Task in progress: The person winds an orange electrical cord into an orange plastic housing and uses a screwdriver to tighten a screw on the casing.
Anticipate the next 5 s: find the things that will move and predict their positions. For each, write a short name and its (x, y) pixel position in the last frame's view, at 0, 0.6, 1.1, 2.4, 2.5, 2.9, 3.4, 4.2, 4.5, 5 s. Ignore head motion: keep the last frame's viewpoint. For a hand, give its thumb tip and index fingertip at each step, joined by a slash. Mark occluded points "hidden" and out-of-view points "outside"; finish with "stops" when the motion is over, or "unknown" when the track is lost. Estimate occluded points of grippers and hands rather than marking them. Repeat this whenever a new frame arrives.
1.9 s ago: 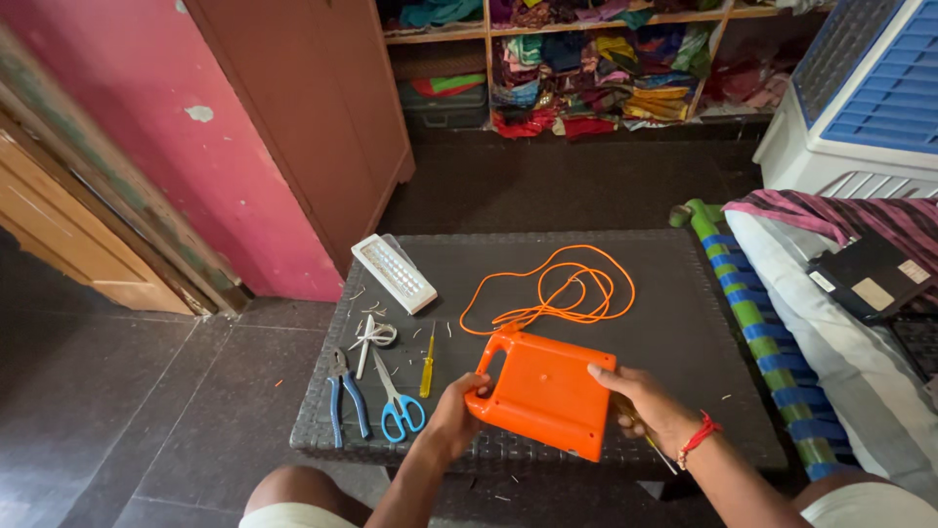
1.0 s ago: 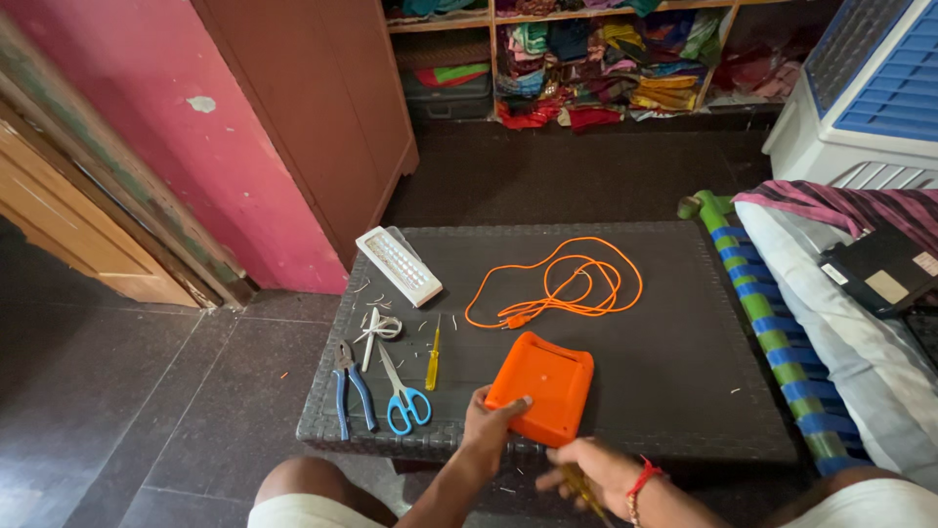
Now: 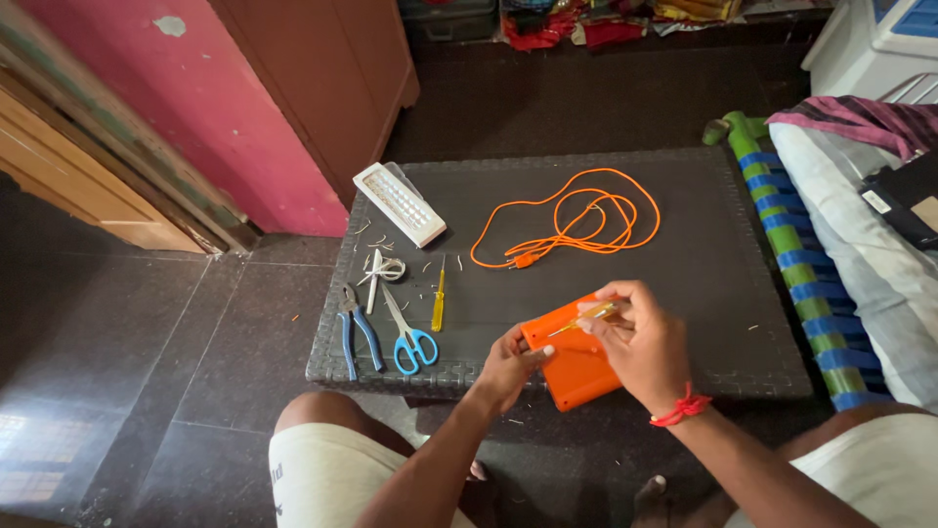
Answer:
orange plastic housing: (586, 352) (591, 344) (593, 337) (592, 318) (590, 317) (580, 319) (572, 318) (597, 321) stops
short yellow screwdriver: (583, 320) (565, 322) hidden hidden hidden hidden (475, 313) stops
long translucent yellow screwdriver: (440, 298) (440, 298) (440, 298) (440, 298) (437, 289) (436, 281) (585, 313) (613, 318) stops
left hand: (551, 349)/(550, 326) (551, 349)/(550, 325) (557, 354)/(546, 336) (536, 326)/(538, 325) (537, 328)/(538, 327) (523, 322)/(525, 320) (549, 332)/(530, 326) (575, 350)/(567, 316) stops
right hand: (589, 315)/(600, 295) (563, 325)/(568, 308) (549, 344)/(545, 307) (449, 298)/(466, 295) (434, 303)/(458, 299) (446, 296)/(455, 311) (606, 321)/(604, 298) (615, 311)/(611, 297) (617, 313)/(614, 299) (609, 320)/(607, 297)

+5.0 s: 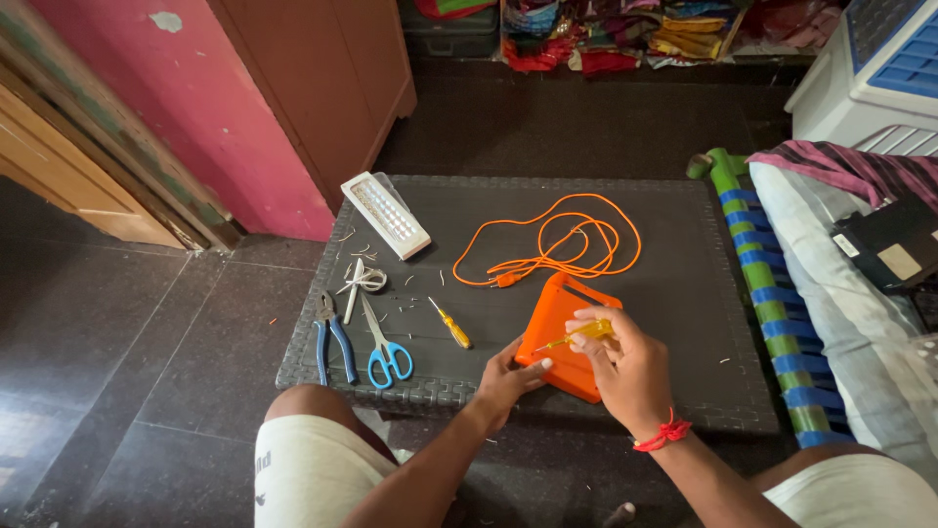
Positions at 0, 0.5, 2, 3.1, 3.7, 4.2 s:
long translucent yellow screwdriver: (580, 334) (577, 340) hidden (546, 343) stops
left hand: (548, 361)/(541, 332) (547, 367)/(541, 335) (546, 366)/(545, 356) stops
right hand: (578, 336)/(577, 313) (578, 339)/(579, 317) (544, 339)/(531, 305) (555, 332)/(529, 318) (536, 336)/(529, 318) (540, 330)/(530, 311)

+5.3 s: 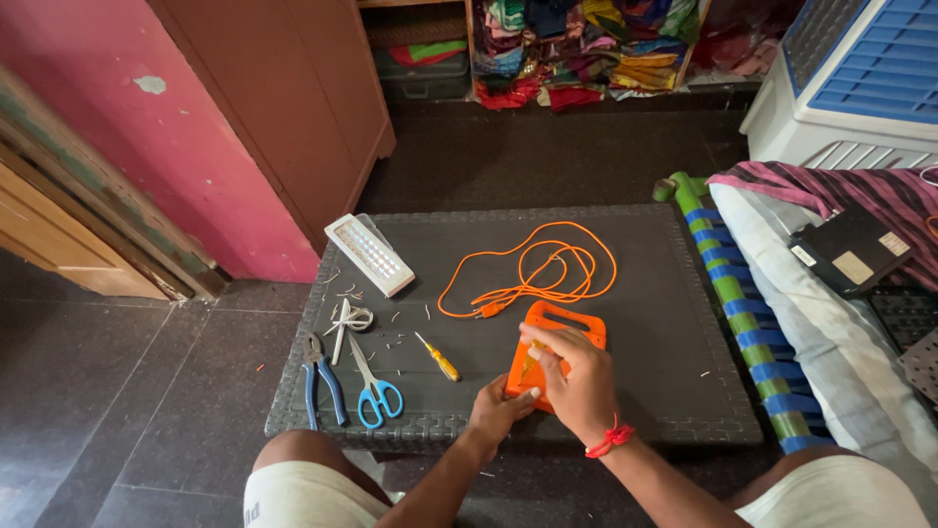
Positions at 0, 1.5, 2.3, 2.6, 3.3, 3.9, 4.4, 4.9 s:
right hand: (537, 345)/(526, 324) (530, 356)/(518, 342) (542, 353)/(517, 334) (523, 361)/(514, 345) (540, 351)/(519, 334) (543, 349)/(521, 330) stops

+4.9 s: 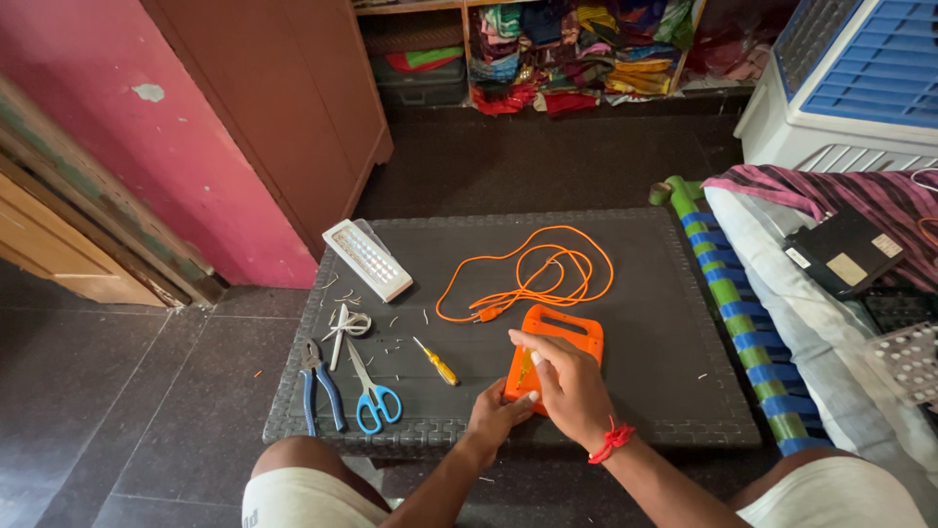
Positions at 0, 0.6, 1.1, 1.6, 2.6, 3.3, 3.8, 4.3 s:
orange plastic housing: (555, 359) (551, 364) (536, 368) (542, 363) (542, 358) (558, 366) stops
long translucent yellow screwdriver: (526, 364) (530, 360) (620, 351) (575, 371) (557, 373) (533, 393) (538, 391) (542, 381)
left hand: (534, 394)/(533, 384) (532, 391)/(530, 382) (519, 386)/(506, 361) (519, 384)/(509, 357) (516, 383)/(516, 365) (519, 388)/(523, 369) stops
right hand: (537, 351)/(514, 328) (550, 345)/(526, 322) (653, 321)/(645, 297) (588, 355)/(585, 333) (557, 364)/(559, 350) (520, 381)/(521, 362) (525, 390)/(531, 362) (523, 387)/(534, 366)

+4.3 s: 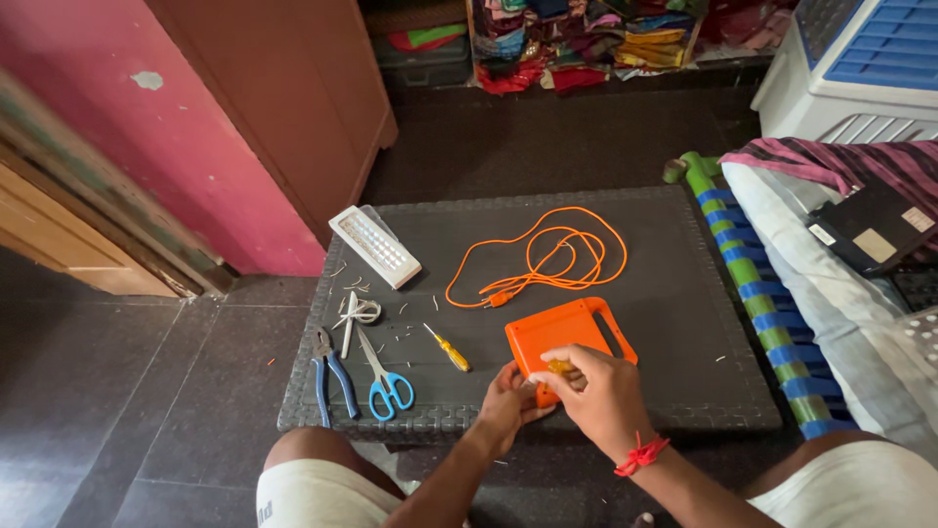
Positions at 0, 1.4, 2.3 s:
right hand: (537, 374)/(549, 353) (554, 367)/(544, 352) (554, 365)/(558, 352)

